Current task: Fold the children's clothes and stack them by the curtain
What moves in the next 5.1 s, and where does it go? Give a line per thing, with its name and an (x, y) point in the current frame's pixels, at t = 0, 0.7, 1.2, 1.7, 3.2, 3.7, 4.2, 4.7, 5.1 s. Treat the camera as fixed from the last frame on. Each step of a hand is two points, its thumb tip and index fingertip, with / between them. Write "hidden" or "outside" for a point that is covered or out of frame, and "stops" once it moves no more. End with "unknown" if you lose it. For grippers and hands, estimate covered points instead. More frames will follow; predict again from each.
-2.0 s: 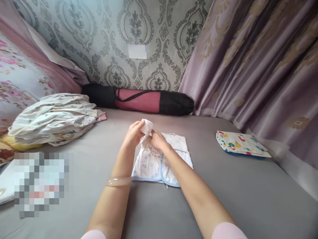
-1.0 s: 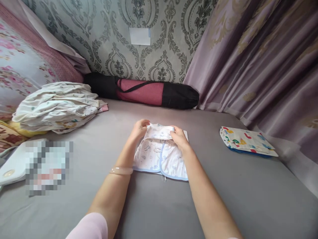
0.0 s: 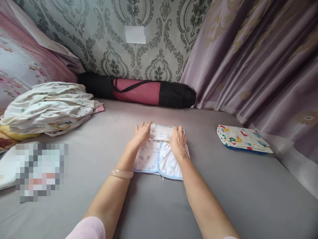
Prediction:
white baby top with blue trim: (160, 151) (161, 152) (161, 151) (162, 150) (163, 151) (164, 151) (165, 170) (163, 154) (162, 149)
left hand: (148, 131)/(152, 123) (158, 135)/(157, 129) (157, 134)/(148, 126) (157, 134)/(148, 126) (137, 165)/(139, 163) (138, 162)/(138, 160) (131, 190)/(139, 183) (141, 148)/(143, 146) (145, 137)/(144, 134)
right hand: (175, 133)/(171, 129) (160, 137)/(163, 129) (166, 135)/(172, 130) (170, 135)/(179, 131) (192, 176)/(185, 172) (194, 172)/(187, 174) (204, 192)/(196, 195) (195, 156)/(188, 152) (185, 144)/(182, 142)

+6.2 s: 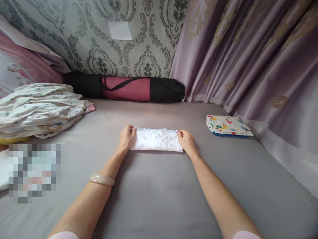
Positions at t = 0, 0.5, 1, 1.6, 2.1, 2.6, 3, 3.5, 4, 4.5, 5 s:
left hand: (135, 129)/(135, 128) (151, 142)/(154, 135) (152, 141)/(152, 133) (147, 137)/(144, 130) (143, 136)/(139, 129) (135, 135)/(133, 130) (141, 136)/(141, 130) (139, 138)/(141, 132) (139, 137)/(141, 131) (136, 136)/(141, 131) (130, 134)/(135, 128)
right hand: (179, 132)/(178, 134) (157, 143)/(155, 134) (156, 143)/(154, 134) (161, 139)/(160, 131) (170, 138)/(170, 130) (185, 139)/(185, 132) (169, 139)/(171, 130) (168, 139)/(171, 131) (154, 140)/(152, 133) (153, 140)/(152, 134) (142, 140)/(144, 131)

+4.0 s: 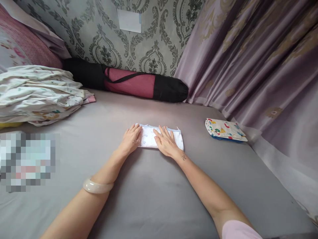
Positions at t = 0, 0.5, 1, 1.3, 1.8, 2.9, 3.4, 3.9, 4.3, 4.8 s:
white baby top with blue trim: (154, 137) (154, 137) (158, 138) (159, 139) (158, 138) (158, 137) (158, 138) (157, 138) (158, 138) (164, 124)
left hand: (140, 133)/(143, 128) (138, 132)/(142, 128) (132, 130)/(137, 124) (129, 126)/(133, 122) (125, 124)/(128, 121) (153, 135)/(155, 128) (150, 133)/(149, 125) (145, 129)/(146, 127) (145, 128)/(146, 127) (145, 115)/(146, 114)
right hand: (156, 137)/(154, 130) (155, 138)/(153, 131) (144, 137)/(145, 128) (143, 136)/(145, 128) (130, 135)/(134, 126) (162, 136)/(162, 127) (166, 134)/(167, 126) (171, 133)/(169, 129) (173, 132)/(170, 129) (184, 122)/(181, 121)

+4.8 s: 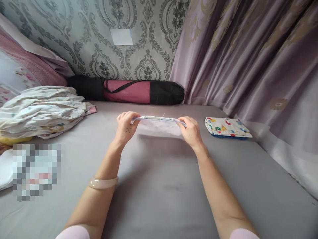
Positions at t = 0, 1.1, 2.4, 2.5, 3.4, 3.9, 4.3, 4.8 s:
white baby top with blue trim: (159, 127) (157, 140) (152, 140) (152, 139) (157, 140) stops
left hand: (140, 120)/(140, 119) (155, 136)/(157, 130) (134, 124)/(136, 124) (133, 124)/(135, 123) (129, 125)/(130, 124) (135, 132)/(133, 135) (137, 135)/(132, 141) unknown
right hand: (178, 124)/(176, 123) (164, 135)/(166, 126) (151, 137)/(153, 130) (147, 135)/(150, 127) (130, 139)/(134, 131) (170, 133)/(171, 127) (182, 137)/(182, 137) (174, 138)/(175, 141)

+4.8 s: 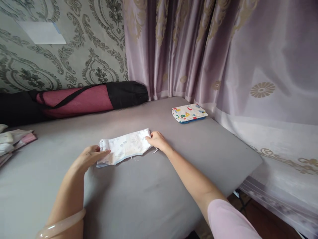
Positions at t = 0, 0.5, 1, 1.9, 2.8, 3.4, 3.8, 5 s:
white baby top with blue trim: (127, 147) (133, 146) (170, 130) (193, 106) (187, 110) (193, 108) (194, 108) (186, 110)
cream patterned baby shirt: (4, 140) (4, 140) hidden hidden hidden hidden hidden outside
right hand: (146, 138)/(149, 140) (149, 138)/(150, 140) (176, 129)/(174, 129) (206, 103)/(204, 101) (196, 104)/(194, 104) (179, 109)/(181, 106) (177, 113)/(180, 109) (143, 145)/(143, 146)

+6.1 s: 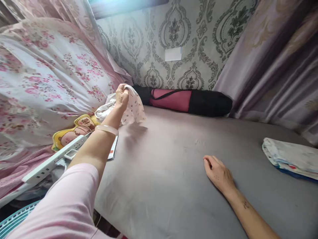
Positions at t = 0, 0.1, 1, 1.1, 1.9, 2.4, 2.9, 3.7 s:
cream patterned baby shirt: hidden hidden (188, 145) (189, 145) (203, 156) (203, 153) (205, 156) (204, 151)
right hand: (206, 161)/(204, 161) (206, 161)/(204, 161) (208, 139)/(207, 135) (215, 134)/(210, 135) (235, 136)/(232, 134) (239, 136)/(235, 137) (240, 137)/(241, 139) (239, 135)/(235, 137)

